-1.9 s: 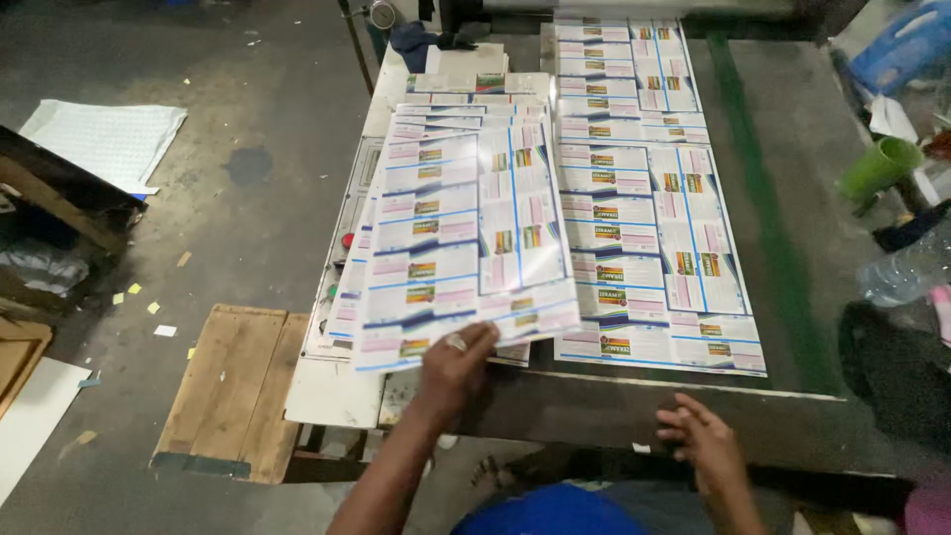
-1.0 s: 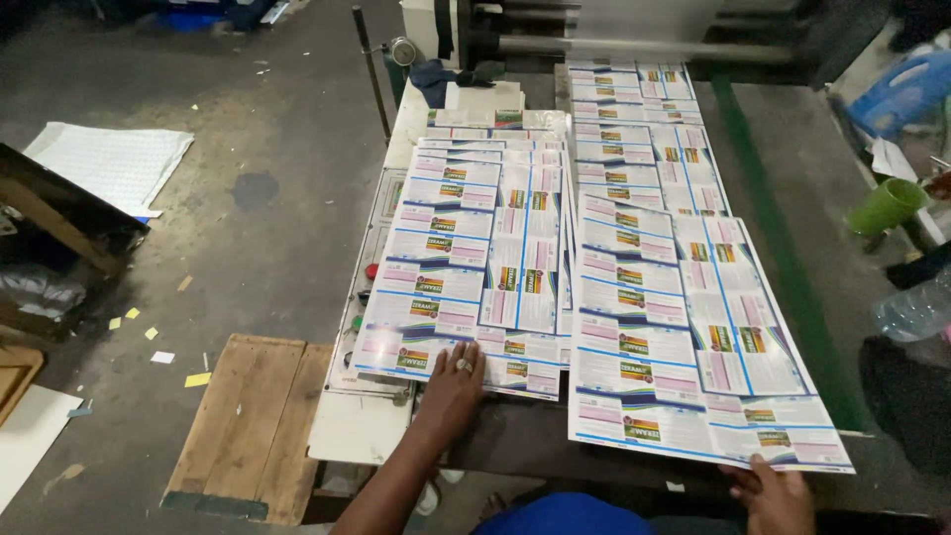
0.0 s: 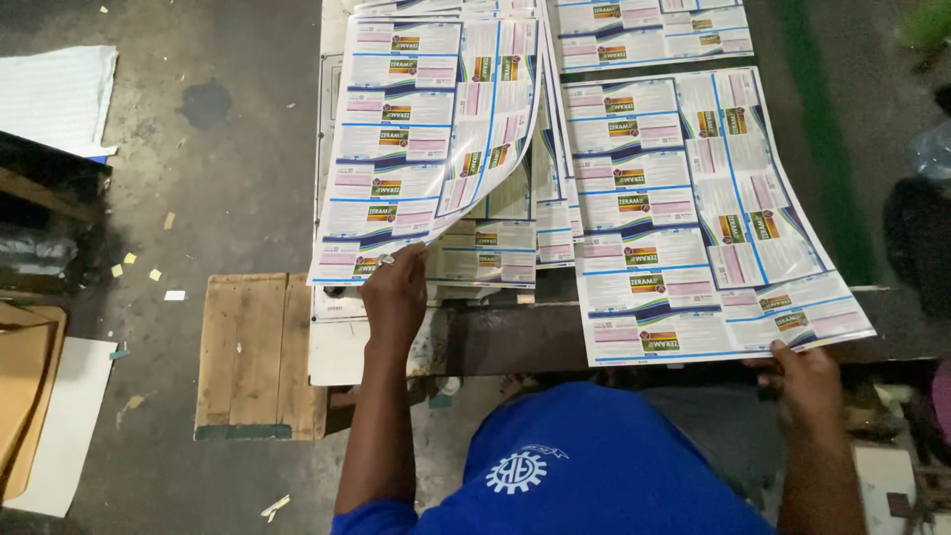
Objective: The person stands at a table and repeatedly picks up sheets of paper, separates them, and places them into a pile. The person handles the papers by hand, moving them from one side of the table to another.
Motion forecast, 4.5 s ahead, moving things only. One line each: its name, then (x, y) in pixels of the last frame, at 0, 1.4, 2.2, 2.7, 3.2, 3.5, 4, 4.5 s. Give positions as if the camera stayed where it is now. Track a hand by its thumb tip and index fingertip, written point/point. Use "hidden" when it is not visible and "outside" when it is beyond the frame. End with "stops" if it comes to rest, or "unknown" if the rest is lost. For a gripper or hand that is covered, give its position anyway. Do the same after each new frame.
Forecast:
printed label sheet: (695, 215) outside outside outside outside outside hidden hidden
printed label sheet: (434, 149) (643, 197) (700, 226) (684, 169) (466, 236) stops
printed label sheet: hidden (411, 178) (432, 153) (426, 156) (466, 205) (543, 193) (664, 203) (702, 231)
printed label sheet: hidden hidden hidden hidden (237, 272) (237, 272) (358, 201) (441, 178)
left hand: (422, 259)/(422, 249) (461, 318)/(442, 267) (430, 279)/(432, 274) (397, 271)/(397, 261) (538, 327)/(538, 313) (507, 324)/(510, 306) (427, 304)/(424, 279) (414, 263)/(410, 255)
right hand: (777, 344)/(772, 334) (738, 307)/(738, 298) (790, 355)/(790, 348) (767, 280)/(756, 279) (583, 304)/(576, 287) (627, 284)/(630, 265) (759, 311)/(762, 292) (793, 355)/(793, 346)

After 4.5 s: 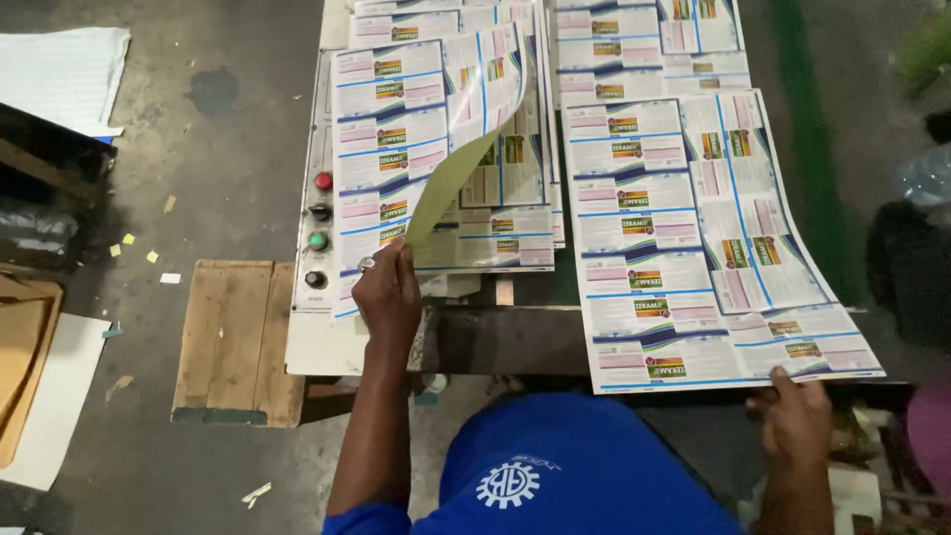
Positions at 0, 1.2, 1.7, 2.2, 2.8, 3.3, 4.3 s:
printed label sheet: (695, 241) (632, 17) (632, 17) (632, 17) (632, 17) (632, 17) hidden
printed label sheet: (435, 163) (411, 197) (577, 192) (674, 237) (669, 214) (617, 5) (617, 5)
printed label sheet: hidden (125, 161) (125, 161) (361, 142) (426, 103) (341, 87) (631, 213)
left hand: (406, 251)/(403, 243) (522, 324)/(524, 310) (449, 270)/(434, 233) (414, 257)/(414, 260) (397, 237)/(397, 231) (429, 255)/(432, 230) (407, 262)/(403, 235)
right hand: (778, 369)/(778, 360) (574, 318)/(565, 307) (695, 298)/(695, 288) (780, 353)/(776, 347) (756, 350)/(756, 341) (734, 291)/(776, 283) (725, 314)/(726, 296)

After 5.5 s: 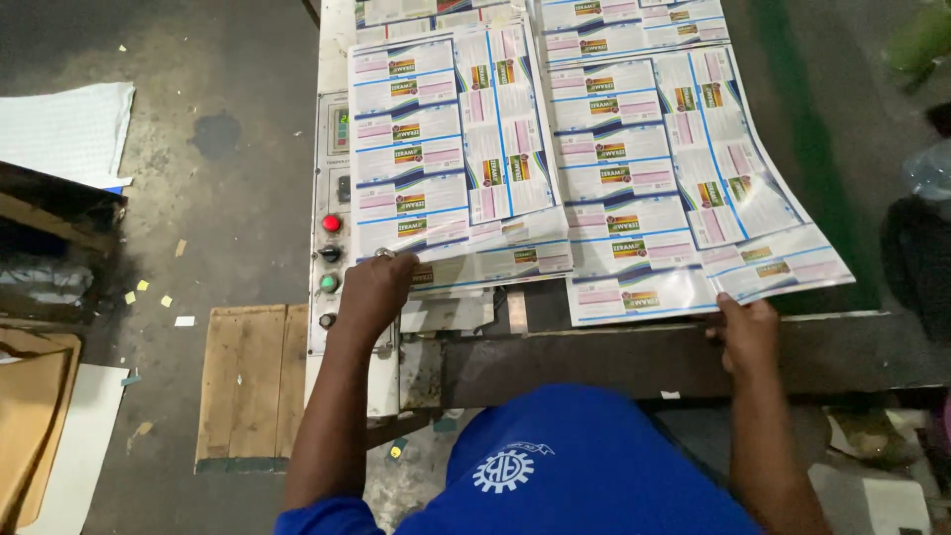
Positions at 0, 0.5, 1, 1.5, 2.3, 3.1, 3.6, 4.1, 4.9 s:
printed label sheet: (676, 186) (577, 21) (577, 21) (577, 21) (577, 21) (577, 21) hidden hidden hidden
printed label sheet: (450, 149) (437, 152) (561, 195) (675, 232) (679, 196) (560, 23) stops
printed label sheet: hidden (200, 176) (200, 176) (200, 176) (439, 131) (361, 118) (506, 176) (676, 229) (658, 153)
printed label sheet: hidden hidden hidden hidden hidden hidden (383, 187) (435, 156) (433, 145)
left hand: (407, 269)/(410, 266) (466, 281)/(473, 265) (481, 288)/(473, 263) (423, 283)/(418, 278) (423, 279)/(426, 273) (398, 271)/(399, 256) (521, 305)/(517, 282) (427, 277)/(429, 267) (403, 248)/(403, 242)
right hand: (722, 295)/(723, 289) (652, 297)/(648, 285) (667, 284)/(665, 275) (760, 340)/(766, 323) (756, 347)/(757, 343) (677, 253)/(678, 239) (633, 275)/(630, 266) (759, 359)/(760, 346) (735, 268)/(732, 267)

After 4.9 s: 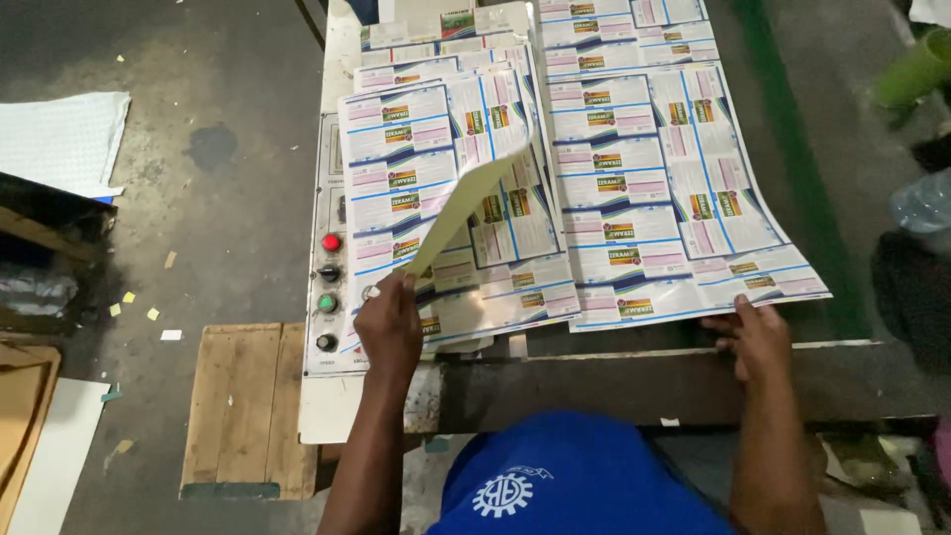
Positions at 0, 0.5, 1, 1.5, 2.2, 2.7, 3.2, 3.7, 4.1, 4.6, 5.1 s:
printed label sheet: (666, 193) (634, 83) (634, 83) (634, 83) (634, 83) hidden hidden hidden hidden hidden hidden
printed label sheet: (443, 186) (500, 208) (646, 243) (698, 269) (678, 226) (656, 176) (586, 101) stops
printed label sheet: hidden (380, 221) (380, 221) (453, 182) (448, 203) (449, 201) (514, 215) (655, 244) (681, 264) (671, 251) (646, 169)
printed label sheet: hidden hidden hidden hidden hidden hidden (366, 218) (366, 218) (366, 218) (433, 198) (373, 202)
left hand: (408, 281)/(408, 275) (558, 363)/(561, 338) (471, 340)/(464, 302) (432, 287)/(430, 276) (442, 302)/(442, 293) (447, 305)/(446, 294) (564, 354)/(558, 329) (474, 330)/(441, 281) (436, 312)/(437, 287) (421, 295)/(412, 299) (400, 295)/(401, 285)
right hand: (738, 302)/(734, 299) (614, 337)/(607, 326) (757, 362)/(756, 355) (792, 404)/(793, 395) (765, 337)/(763, 328) (740, 266)/(736, 262) (602, 324)/(596, 312) (741, 351)/(744, 337) (770, 385)/(772, 375) (744, 373)/(744, 368) (717, 286)/(736, 270)

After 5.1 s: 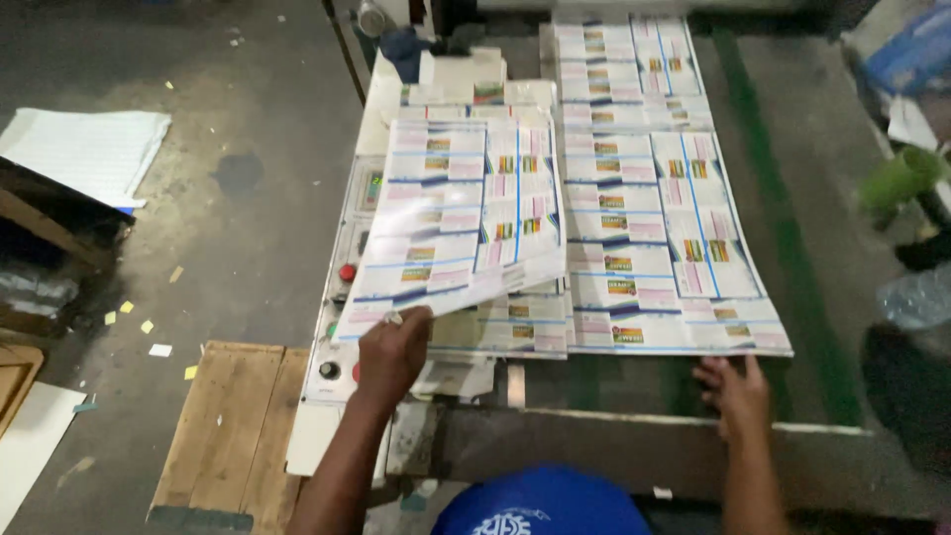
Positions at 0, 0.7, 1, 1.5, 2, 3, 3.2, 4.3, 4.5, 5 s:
printed label sheet: (663, 241) (641, 140) (641, 140) (641, 140) (641, 140) hidden hidden hidden hidden hidden
printed label sheet: (464, 223) (599, 278) (671, 312) (692, 343) (692, 277) (668, 142) (668, 142) (668, 142) (668, 142) hidden
printed label sheet: hidden (434, 238) (434, 238) (461, 226) (488, 212) (622, 287) (682, 305) (748, 300) (725, 242) (725, 242)
printed label sheet: hidden hidden hidden hidden hidden (454, 232) (454, 232) (481, 225) (475, 218) (553, 275)
left hand: (425, 323)/(427, 314) (495, 353)/(494, 335) (456, 357)/(448, 319) (429, 326)/(426, 330) (424, 320)/(429, 313) (467, 358)/(458, 318) (450, 352)/(445, 318) (434, 320)/(438, 314) (432, 322)/(438, 311) (577, 416)/(578, 387)
right hand: (720, 360)/(739, 347) (681, 373)/(682, 362) (746, 413)/(746, 402) (767, 476)/(770, 467) (729, 393)/(729, 386) (700, 397)/(698, 388) (750, 431)/(750, 424) (738, 413)/(736, 407) (748, 411)/(744, 400) (611, 386)/(603, 384)

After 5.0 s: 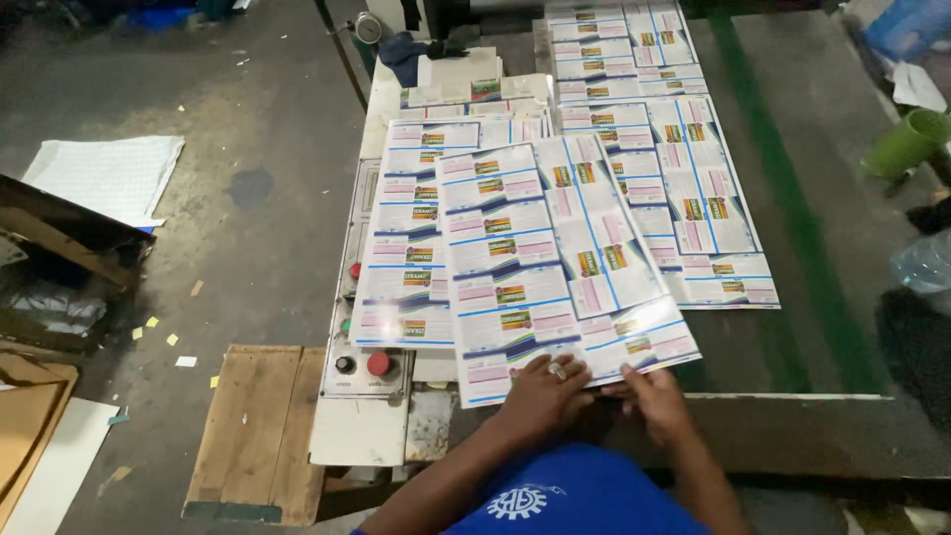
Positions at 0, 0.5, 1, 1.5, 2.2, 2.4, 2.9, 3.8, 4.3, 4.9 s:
printed label sheet: (553, 263) (692, 290) (728, 338) (708, 290) (613, 110) stops
printed label sheet: (416, 235) (416, 235) (497, 245) (514, 233) (464, 261) (506, 275) (627, 277) (706, 309) (671, 247) (636, 185)
printed label sheet: hidden hidden hidden hidden hidden (382, 239) (382, 239) (449, 225) (450, 224) (469, 247)
left hand: (587, 401)/(587, 373) (466, 344)/(462, 315) (458, 326)/(460, 319) (456, 319)/(453, 310) (493, 359)/(497, 342) (567, 395)/(569, 382) (490, 350)/(470, 296) (437, 333)/(444, 331) (440, 321)/(441, 315) (519, 351)/(523, 331)
right hand: (623, 371)/(616, 369) (783, 410)/(777, 399) (805, 474)/(801, 464) (781, 426)/(777, 417) (701, 370)/(698, 356) (613, 386)/(609, 368) (719, 386)/(714, 380) (812, 438)/(806, 435) (755, 353)/(751, 347) (630, 367)/(624, 355)

